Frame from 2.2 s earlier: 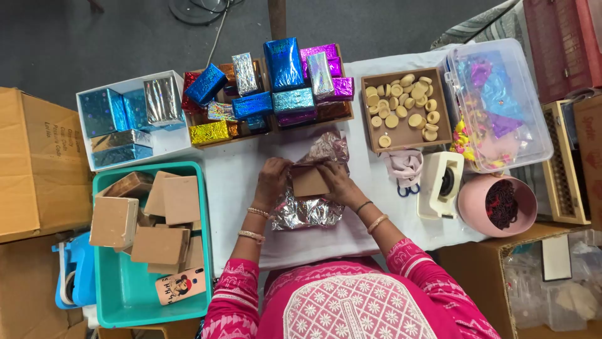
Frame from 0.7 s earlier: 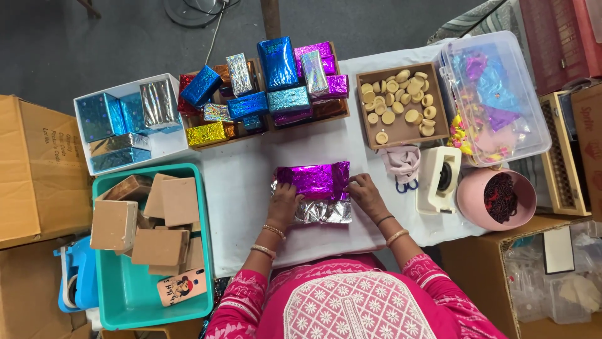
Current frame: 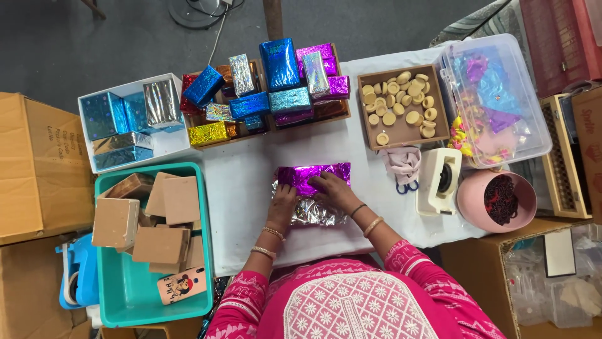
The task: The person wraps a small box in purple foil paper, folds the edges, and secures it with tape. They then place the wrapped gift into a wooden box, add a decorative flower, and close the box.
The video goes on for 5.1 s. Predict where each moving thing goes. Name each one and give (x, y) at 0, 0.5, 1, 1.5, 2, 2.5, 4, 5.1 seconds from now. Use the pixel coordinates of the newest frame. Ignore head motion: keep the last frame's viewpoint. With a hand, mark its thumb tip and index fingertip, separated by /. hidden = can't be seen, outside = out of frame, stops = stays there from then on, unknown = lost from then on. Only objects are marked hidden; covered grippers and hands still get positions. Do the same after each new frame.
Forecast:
purple foil wrapping paper: (312, 191) (312, 190) (311, 191) (311, 191) (311, 184) (313, 184) (311, 178) (306, 178)
left hand: (299, 198)/(295, 192) (279, 173)/(279, 162) (274, 172)/(269, 167) (307, 199)/(308, 181) (309, 195)/(307, 178) (305, 197)/(308, 178) (298, 190)/(306, 177) (279, 179)/(277, 180)
right hand: (316, 195)/(312, 176) (321, 198)/(312, 180) (324, 194)/(312, 181) (326, 196)/(323, 184) (339, 192)/(333, 185) (355, 193)/(350, 188) (317, 173)/(317, 167) (317, 176)/(319, 169)

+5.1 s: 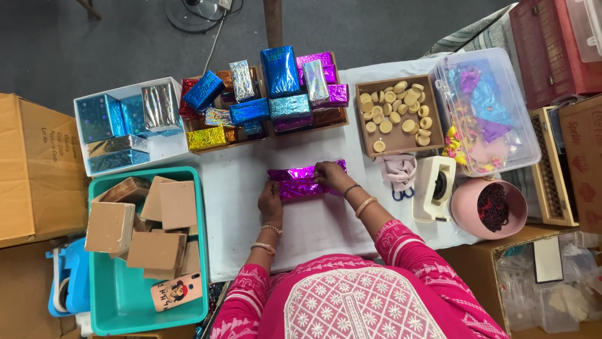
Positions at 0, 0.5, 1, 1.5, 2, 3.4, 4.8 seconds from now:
purple foil wrapping paper: (305, 182) (305, 180) (304, 181) (307, 180) (307, 177) (310, 174) (316, 175)
left hand: (278, 182)/(276, 184) (277, 186)/(271, 182) (306, 193)/(310, 178) (307, 191)/(309, 174) (308, 190)/(310, 174) stops
right hand: (316, 181)/(318, 173) (315, 180)/(318, 173) (315, 179)/(317, 171) (330, 161)/(333, 164) (341, 177)/(345, 179) (368, 192)/(366, 182) (447, 209)/(449, 209)

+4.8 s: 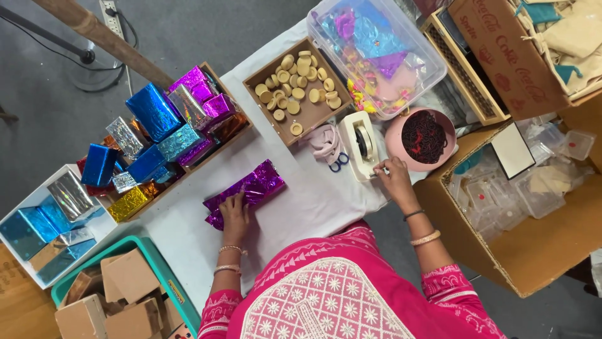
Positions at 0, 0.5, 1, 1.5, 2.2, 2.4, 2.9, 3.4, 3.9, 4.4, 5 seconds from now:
right hand: (375, 170)/(378, 169) (379, 170)/(380, 170) (378, 178)/(387, 176) (378, 178)/(380, 179) (380, 178)/(382, 181) (379, 179)/(382, 181) (379, 181)/(382, 183) (323, 203)/(325, 199) (247, 193)/(252, 190) (242, 193)/(246, 189) (243, 184)/(250, 177)

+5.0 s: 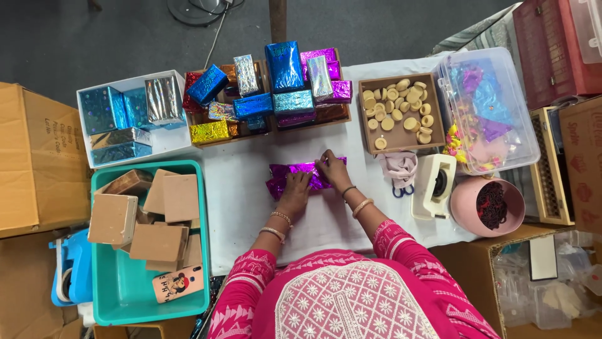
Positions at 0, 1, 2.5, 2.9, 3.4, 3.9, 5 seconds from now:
purple foil wrapping paper: (308, 177) (312, 176) (321, 171) stops
left hand: (310, 187)/(312, 173) (310, 187)/(303, 162) (320, 166)/(313, 156) (318, 166)/(314, 159) (320, 164)/(314, 162) (317, 160)/(312, 159) (314, 175)/(312, 169)
right hand: (316, 161)/(324, 159) (333, 203)/(332, 201) (328, 169)/(333, 155) (335, 160)/(339, 155) (330, 170)/(339, 157) (327, 169)/(329, 163) (325, 173)/(321, 164)

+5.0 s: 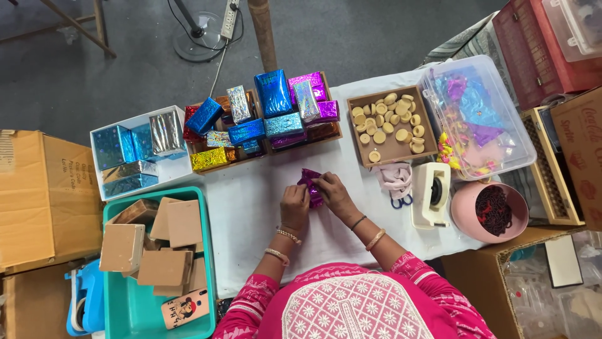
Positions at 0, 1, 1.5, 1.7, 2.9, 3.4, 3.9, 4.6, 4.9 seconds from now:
left hand: (306, 191)/(305, 185) (309, 198)/(312, 184) (308, 199)/(312, 184) (309, 200)/(312, 184) (303, 189)/(301, 177) (306, 179)/(306, 173) (307, 180)/(306, 174) (307, 180)/(302, 170) (302, 181)/(297, 173)
right hand: (318, 188)/(313, 180) (311, 175)/(304, 167) (315, 166)/(315, 160) (311, 178)/(308, 169) (313, 180)/(316, 167) (316, 177)/(316, 171) (317, 177)/(314, 171) (317, 177)/(318, 172) (322, 178)/(314, 170)

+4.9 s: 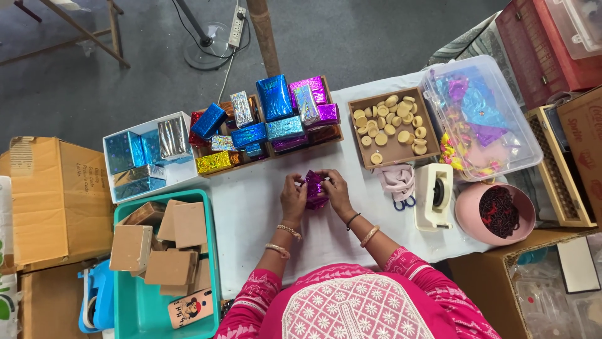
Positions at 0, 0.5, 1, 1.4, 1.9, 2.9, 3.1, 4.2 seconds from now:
left hand: (305, 184)/(299, 176) (308, 184)/(305, 176) (306, 184)/(308, 180) (306, 185)/(307, 183) (309, 190)/(309, 183) (308, 205)/(312, 189) (305, 200)/(311, 187) (300, 200)/(312, 182)
right hand: (324, 181)/(317, 173) (316, 182)/(316, 175) (319, 181)/(314, 179) (316, 182)/(319, 175) (316, 186)/(317, 183) (327, 204)/(318, 187) (326, 205)/(318, 187) (458, 219)/(461, 211)

